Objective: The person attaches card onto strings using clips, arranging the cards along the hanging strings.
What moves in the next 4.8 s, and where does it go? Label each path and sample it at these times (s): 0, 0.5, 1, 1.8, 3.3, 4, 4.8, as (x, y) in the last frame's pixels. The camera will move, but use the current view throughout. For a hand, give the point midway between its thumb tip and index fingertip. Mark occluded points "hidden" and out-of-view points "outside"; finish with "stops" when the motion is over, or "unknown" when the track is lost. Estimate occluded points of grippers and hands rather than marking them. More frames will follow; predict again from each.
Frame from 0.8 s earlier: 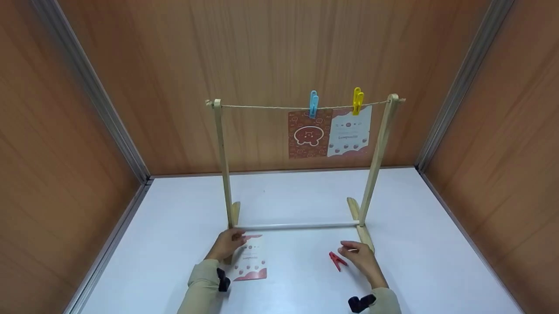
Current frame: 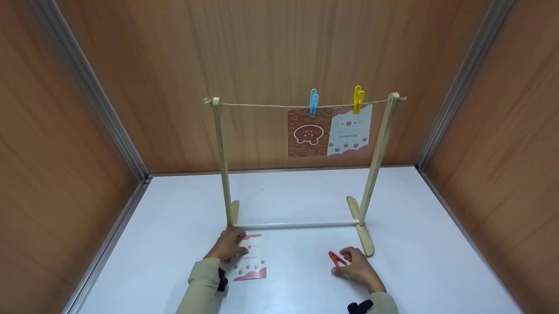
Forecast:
white and pink card: (251, 257) (251, 259) (253, 264) (254, 262) (262, 242) (263, 220) (261, 199)
red clothespin: (336, 258) (336, 258) (336, 258) (335, 259) (324, 241) (318, 222) (311, 198)
left hand: (244, 243) (245, 247) (243, 250) (244, 247) (247, 221) (246, 203) (243, 183)
right hand: (333, 262) (334, 264) (333, 264) (334, 264) (321, 234) (314, 216) (306, 193)

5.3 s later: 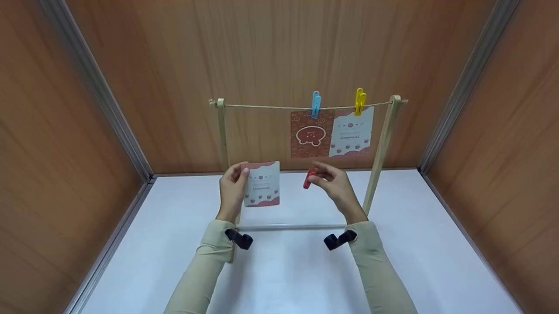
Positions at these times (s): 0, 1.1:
white and pink card: (262, 184) (264, 153)
red clothespin: (309, 179) (291, 136)
left hand: (244, 166) (241, 133)
right hand: (306, 171) (290, 129)

